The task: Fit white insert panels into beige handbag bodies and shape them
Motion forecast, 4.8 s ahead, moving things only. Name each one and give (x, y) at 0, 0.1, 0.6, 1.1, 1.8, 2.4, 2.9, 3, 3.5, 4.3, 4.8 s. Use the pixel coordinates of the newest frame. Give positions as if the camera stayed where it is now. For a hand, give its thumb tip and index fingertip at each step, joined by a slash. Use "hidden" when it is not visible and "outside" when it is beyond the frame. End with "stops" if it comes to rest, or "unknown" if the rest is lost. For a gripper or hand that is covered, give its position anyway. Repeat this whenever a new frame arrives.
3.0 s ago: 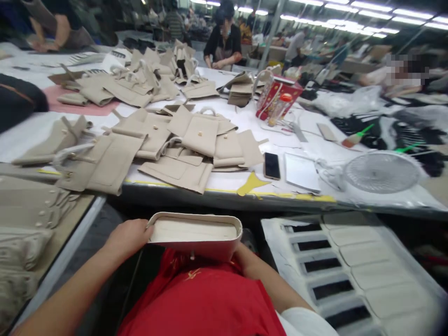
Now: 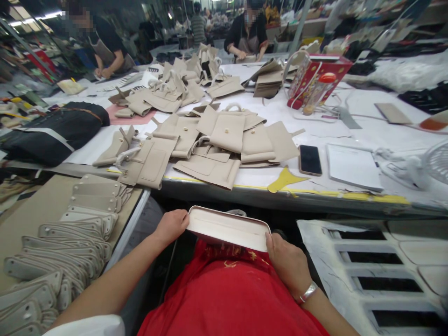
beige handbag body with white insert panel: (228, 231) (228, 230) (228, 229) (232, 230) (220, 228) (218, 227) (225, 226) (224, 227) (221, 227) (229, 233) (227, 233)
left hand: (188, 216)/(187, 222) (189, 216)/(188, 222) (194, 215)/(187, 216) (221, 227)/(222, 217) (255, 263)/(260, 246) (253, 248)/(259, 244) (216, 223)/(220, 213) (191, 206)/(190, 209) (192, 215)/(187, 217) (237, 223)/(243, 225) (232, 224)/(239, 226)
right hand: (268, 238)/(273, 245) (268, 238)/(273, 246) (270, 240)/(270, 240) (269, 234)/(274, 244) (272, 226)/(269, 243) (265, 232)/(270, 241) (258, 229)/(268, 247) (257, 229)/(268, 247) (259, 231)/(267, 244) (256, 228)/(254, 228) (245, 226)/(253, 222)

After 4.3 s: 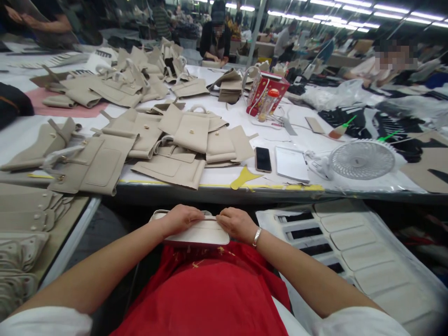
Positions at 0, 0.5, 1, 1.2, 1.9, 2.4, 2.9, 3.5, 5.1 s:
beige handbag body with white insert panel: (194, 231) (191, 231) (185, 229) (183, 230) (184, 228) (186, 229) (186, 226) (184, 225) (189, 226)
left hand: (201, 220)/(207, 221) (197, 222)/(204, 223) (172, 221)/(184, 219) (159, 221)/(173, 216) (189, 247)/(194, 239) (191, 249)/(198, 244) (193, 239)/(191, 242) (192, 237)/(188, 237) (160, 232)/(166, 220)
right hand: (219, 222)/(218, 222) (209, 222)/(216, 217) (185, 217)/(193, 213) (170, 219)/(179, 213) (207, 246)/(209, 237) (211, 249)/(210, 249) (214, 240)/(227, 227) (204, 236)/(196, 252) unknown

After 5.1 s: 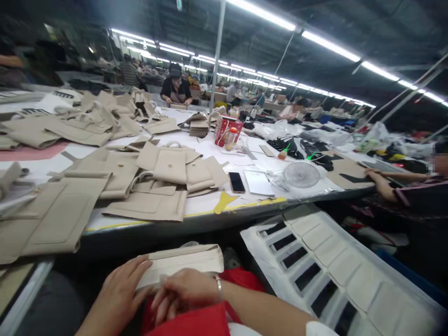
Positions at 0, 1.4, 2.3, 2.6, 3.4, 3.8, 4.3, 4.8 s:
beige handbag body with white insert panel: (178, 265) (185, 268) (186, 273) (181, 273) (174, 273) stops
yellow Y-shaped plastic tool: (225, 200) (220, 252) (220, 254) (213, 249) (229, 262) (225, 269) (221, 269) (217, 263)
left hand: (146, 282)/(152, 265) (217, 222)/(217, 234) (212, 244)/(203, 257) (201, 248)/(196, 258) (219, 285)/(214, 245) (215, 273)/(211, 238) (212, 269)/(216, 240) (221, 283)/(214, 241)

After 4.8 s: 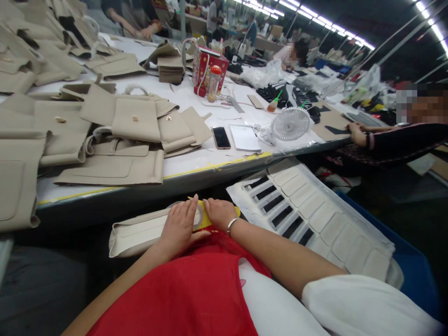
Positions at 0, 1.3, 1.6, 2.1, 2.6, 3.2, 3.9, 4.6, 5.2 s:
beige handbag body with white insert panel: (155, 232) (158, 228) (152, 226) (157, 223) (151, 227) (161, 228) (162, 222) (157, 223) (160, 219)
yellow Y-shaped plastic tool: (205, 216) (206, 197) (211, 200) (218, 199) (182, 204) (144, 211) (130, 207) (139, 213) (136, 201)
left hand: (208, 232)/(198, 197) (205, 226)/(198, 204) (204, 228)/(201, 203) (202, 226)/(202, 205) (191, 227)/(193, 209) (83, 235)/(117, 217) (88, 233)/(124, 223) (101, 223)/(124, 223) (106, 221)/(120, 214)
right hand: (204, 202)/(209, 207) (205, 180)/(200, 198) (213, 183)/(207, 199) (212, 191)/(211, 196) unknown

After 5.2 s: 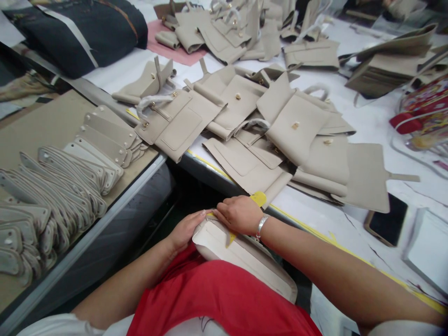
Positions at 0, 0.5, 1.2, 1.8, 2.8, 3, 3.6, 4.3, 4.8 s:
beige handbag body with white insert panel: (242, 259) (244, 253) (245, 253) (242, 254) (241, 248) (243, 249) (239, 260) (227, 252) (224, 256)
yellow Y-shaped plastic tool: (237, 217) (239, 203) (244, 223) (243, 229) (241, 196) (245, 202) (246, 232) (243, 241) (235, 251)
left hand: (208, 212)/(217, 210) (211, 213)/(219, 212) (218, 216)/(222, 215) (210, 218)/(219, 210) (211, 213)/(218, 210) (213, 215)/(218, 211) (207, 219)/(212, 213) (208, 215)/(210, 212) (206, 217)/(208, 214)
right hand: (212, 213)/(223, 213) (214, 209)/(223, 207) (221, 216)/(230, 218) (224, 216)/(233, 219) (219, 207)/(223, 205) (223, 211)/(226, 210) (223, 219)/(231, 222) (219, 223)/(227, 229) (215, 225)/(224, 232)

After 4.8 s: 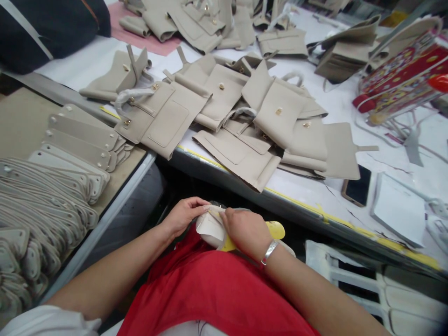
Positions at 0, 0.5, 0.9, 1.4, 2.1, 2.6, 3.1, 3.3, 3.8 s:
beige handbag body with white insert panel: (233, 241) (235, 245) (241, 244) (243, 243) (243, 245) (229, 244) (237, 253) (231, 248) (250, 254)
yellow Y-shaped plastic tool: (242, 234) (239, 235) (242, 237) (258, 246) (251, 194) (212, 205) (243, 229) (239, 268) (220, 280)
left hand: (210, 208)/(210, 205) (211, 212)/(213, 207) (213, 213)/(215, 206) (214, 213)/(218, 207) (207, 211)/(212, 204) (210, 211)/(211, 209) (190, 219)/(200, 209) (195, 213)/(209, 204) (195, 207)/(216, 206)
right hand: (220, 214)/(228, 220) (220, 214)/(229, 219) (222, 215)/(229, 220) (235, 227)/(239, 231) (248, 162)/(234, 185) (205, 181)/(195, 203) (245, 221)/(239, 216) (238, 257)/(231, 242) (221, 277)/(215, 269)

